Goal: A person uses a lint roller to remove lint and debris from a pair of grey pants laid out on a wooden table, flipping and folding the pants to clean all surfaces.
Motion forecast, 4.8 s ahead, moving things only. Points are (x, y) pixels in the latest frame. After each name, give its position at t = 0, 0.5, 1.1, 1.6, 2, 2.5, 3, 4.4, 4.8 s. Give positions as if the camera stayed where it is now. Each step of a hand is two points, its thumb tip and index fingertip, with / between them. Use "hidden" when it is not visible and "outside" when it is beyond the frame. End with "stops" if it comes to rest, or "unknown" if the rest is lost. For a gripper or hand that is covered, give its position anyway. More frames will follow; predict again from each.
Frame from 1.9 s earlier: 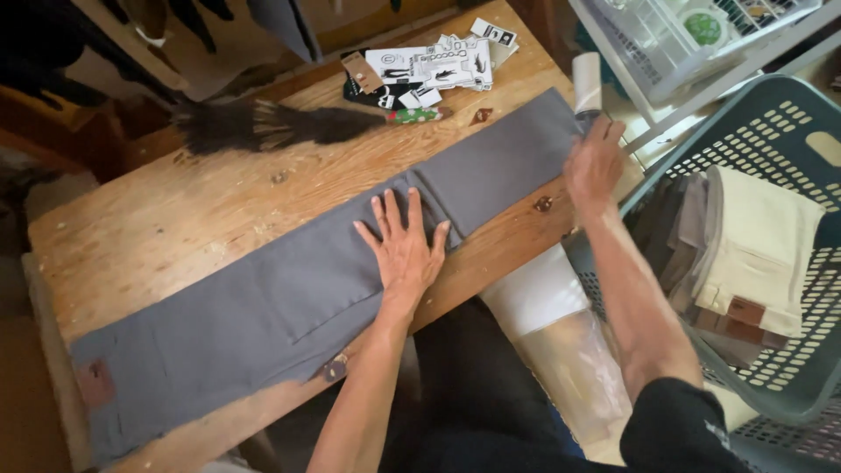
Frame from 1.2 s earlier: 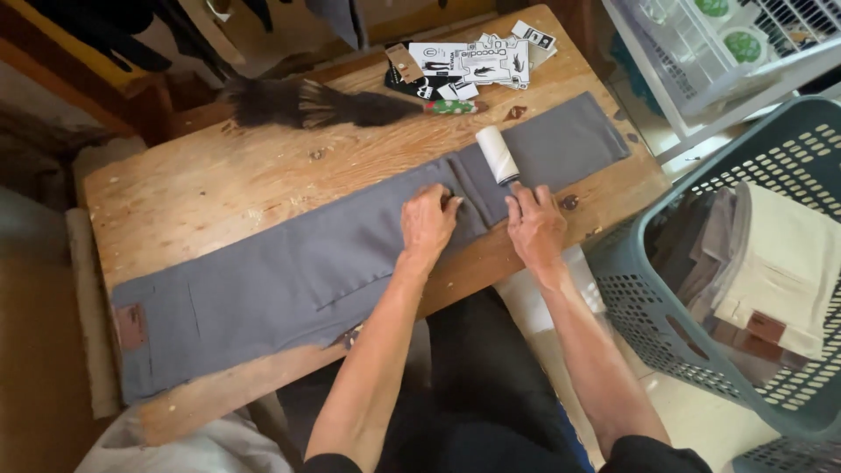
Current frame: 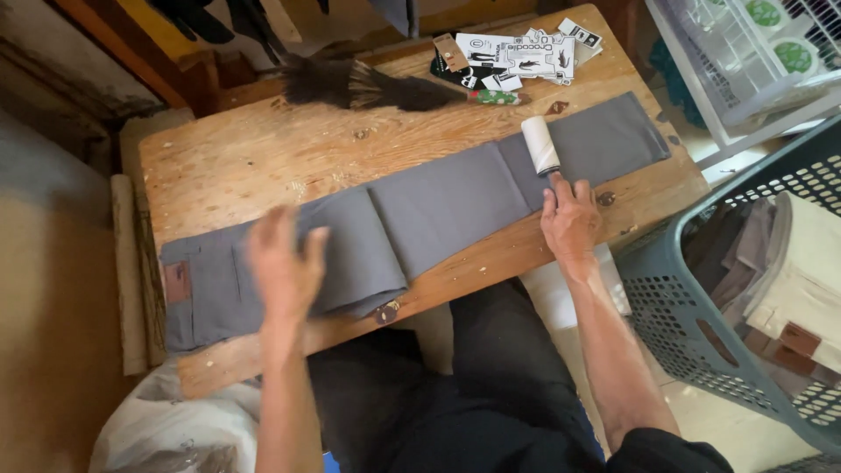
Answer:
white lint roller with grey handle: (545, 159) (419, 204) (454, 187) (471, 197) (412, 250) (464, 233) (530, 215) (449, 176) (458, 172)
left hand: (321, 233)/(296, 208) (390, 246)/(369, 211) (389, 245)/(369, 210) (389, 245)/(367, 211) (386, 248)/(366, 209) (387, 247)/(367, 210) (385, 247)/(366, 211) (384, 248)/(365, 212) (400, 245)/(368, 208)
right hand: (547, 191)/(556, 178) (435, 239)/(431, 224) (465, 223)/(463, 212) (481, 237)/(478, 221) (433, 281)/(427, 270) (473, 274)/(478, 272) (528, 258)/(532, 260) (464, 215)/(461, 207) (467, 212)/(477, 200)

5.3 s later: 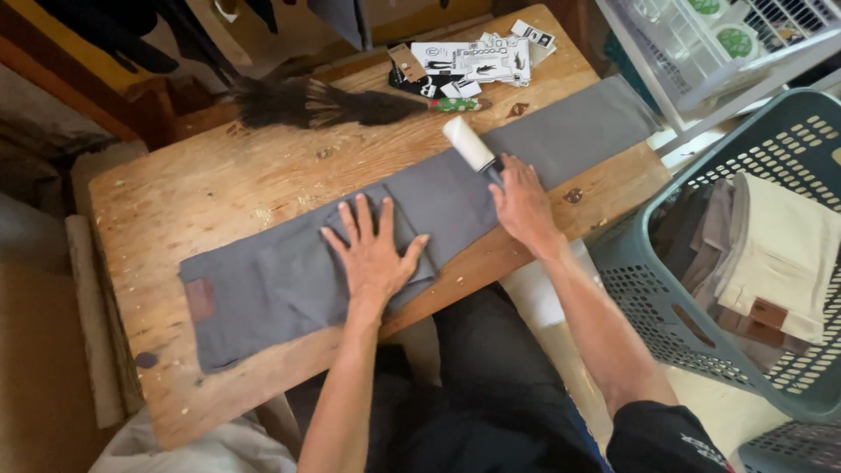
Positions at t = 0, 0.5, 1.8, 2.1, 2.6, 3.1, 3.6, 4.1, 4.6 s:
grey pants: (407, 226) (422, 213) stops
white lint roller with grey handle: (478, 156) (487, 157) (387, 200) (471, 169) (459, 204) (426, 261) (423, 287) (397, 264) (380, 220)
left hand: (426, 242)/(389, 203) (453, 224)/(437, 204) (333, 263)/(334, 250) (334, 263)/(335, 258) (331, 263)/(334, 257) (344, 266)/(333, 254) stops
right hand: (489, 187)/(501, 164) (495, 193)/(508, 184) (410, 231)/(405, 212) (475, 206)/(476, 196) (467, 242)/(469, 227) (444, 297)/(439, 282) (447, 312)/(445, 302) (423, 292)/(414, 279) (402, 251)/(397, 231)

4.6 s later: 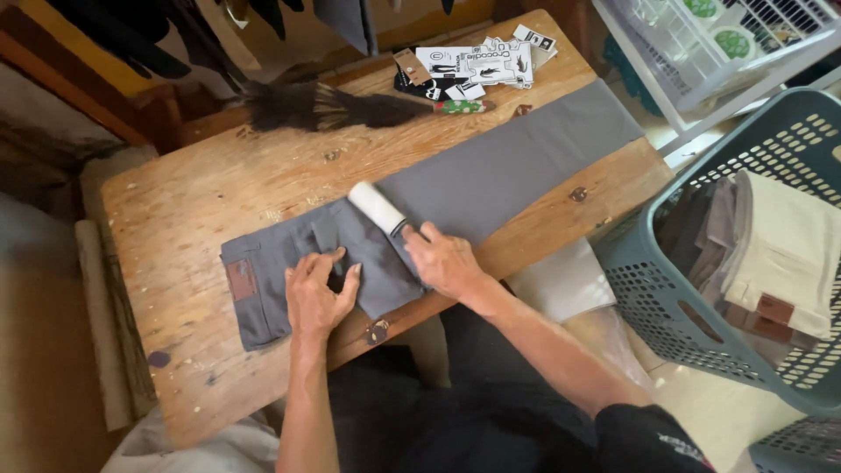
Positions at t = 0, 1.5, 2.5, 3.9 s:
grey pants: (424, 213) (420, 211) (424, 203) (407, 230)
white lint roller with grey handle: (388, 219) (435, 247) (399, 191) (399, 194)
left hand: (355, 267)/(344, 254) (350, 259)/(338, 252) (325, 213)/(309, 207) (351, 304)/(306, 296)
right hand: (409, 250)/(404, 230) (454, 281)/(454, 271) (420, 217)/(417, 205) (419, 220)/(416, 206)

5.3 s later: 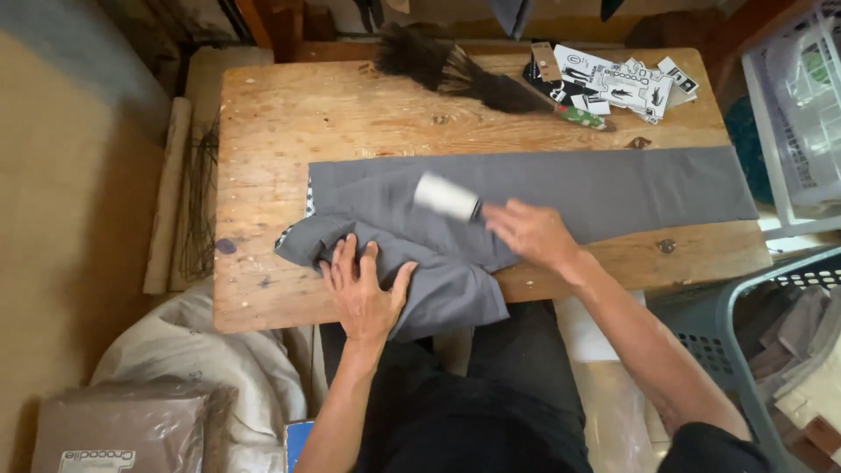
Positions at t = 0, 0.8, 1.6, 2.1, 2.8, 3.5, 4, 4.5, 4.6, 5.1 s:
grey pants: (486, 223) (493, 219) stops
white lint roller with grey handle: (464, 204) (384, 215) (335, 208) (375, 204) (429, 200) (464, 244) (552, 213) (535, 176) (472, 191) (485, 277)
right hand: (491, 227)/(484, 214) (412, 227)/(403, 218) (368, 219)/(355, 211) (404, 222)/(394, 213) (462, 224)/(458, 219) (498, 263)/(487, 249) (570, 249)/(569, 236) (538, 211)/(545, 195) (488, 227)/(489, 208) (511, 310)/(509, 286)

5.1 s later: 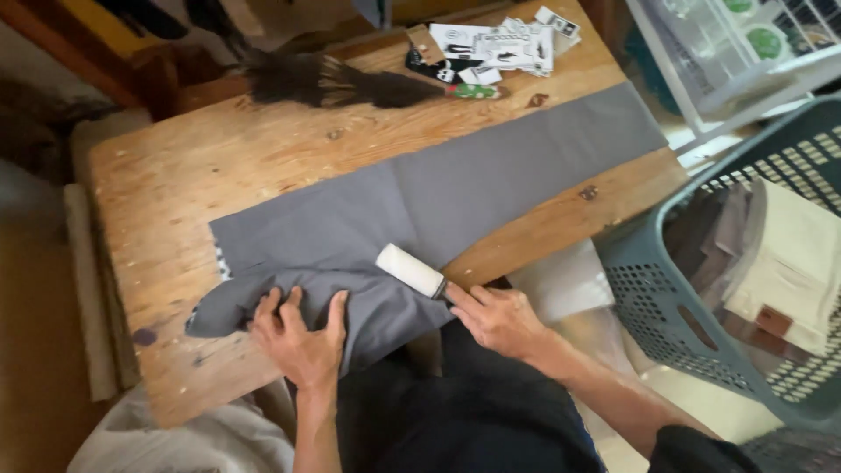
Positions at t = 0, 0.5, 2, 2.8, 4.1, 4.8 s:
grey pants: (410, 223) (409, 224) (436, 198) (391, 223) (387, 228) (397, 217)
white lint roller with grey handle: (426, 280) (528, 188) (370, 95) stops
left hand: (347, 295)/(296, 292) (345, 383)/(305, 373) (316, 270)/(284, 248) (251, 303)/(211, 285) (344, 268)/(304, 242) (304, 220)/(289, 199)
right hand: (454, 308)/(446, 286) (546, 222)/(556, 212) (369, 189)/(384, 156) (571, 179)/(543, 179) (614, 129)/(638, 131) (643, 112)/(659, 116)

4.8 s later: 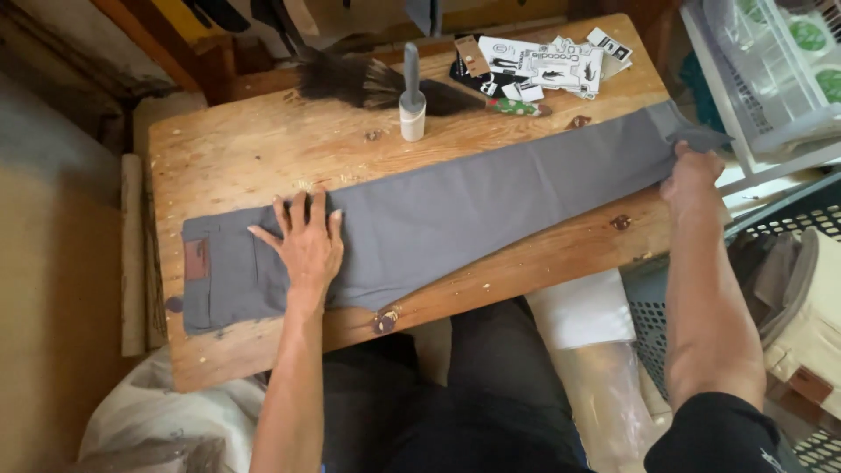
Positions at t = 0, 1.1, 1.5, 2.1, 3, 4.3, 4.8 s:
left hand: (334, 213)/(322, 192) (399, 182)/(390, 183) (399, 175)/(382, 177) (402, 178)/(390, 177) (331, 170)/(310, 172) (282, 229)/(281, 203) (270, 222)/(250, 217)
right hand: (689, 144)/(707, 149) (681, 136)/(698, 144) (678, 141)/(704, 143) (607, 125)/(605, 115) (605, 114)/(621, 94) (578, 134)/(563, 123) (622, 140)/(616, 147)

